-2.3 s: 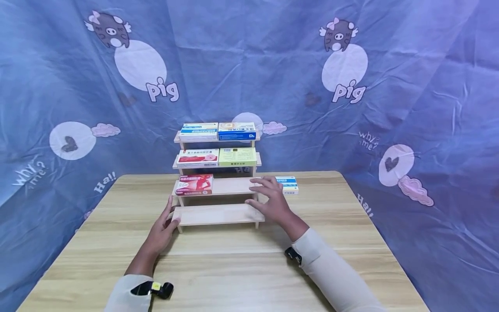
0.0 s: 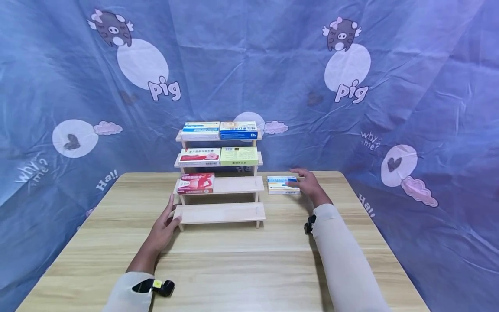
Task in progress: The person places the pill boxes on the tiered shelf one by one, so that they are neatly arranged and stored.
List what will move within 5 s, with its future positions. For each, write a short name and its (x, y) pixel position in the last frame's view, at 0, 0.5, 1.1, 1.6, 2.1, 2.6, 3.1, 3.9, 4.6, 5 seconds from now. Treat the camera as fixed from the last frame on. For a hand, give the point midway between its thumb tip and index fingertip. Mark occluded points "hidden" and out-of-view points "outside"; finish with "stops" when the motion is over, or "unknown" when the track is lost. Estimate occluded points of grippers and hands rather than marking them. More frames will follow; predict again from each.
right hand: (294, 178) (296, 181) (296, 185) (296, 186) (297, 185) (299, 183) (301, 181) (306, 180) (305, 181) (301, 182)

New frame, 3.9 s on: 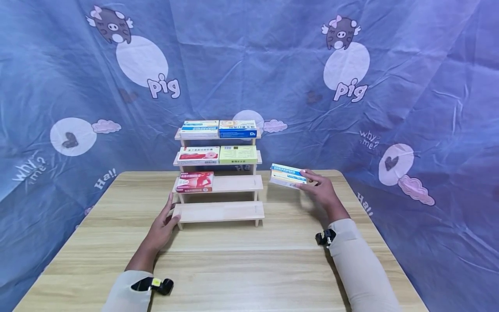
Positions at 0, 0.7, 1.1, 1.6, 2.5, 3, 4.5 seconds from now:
blue and white pill box: (288, 176) (286, 177) (282, 178) (273, 180) (248, 181) (244, 179) (239, 181)
right hand: (305, 179) (304, 180) (300, 181) (290, 182) (264, 183) (260, 182) (255, 183)

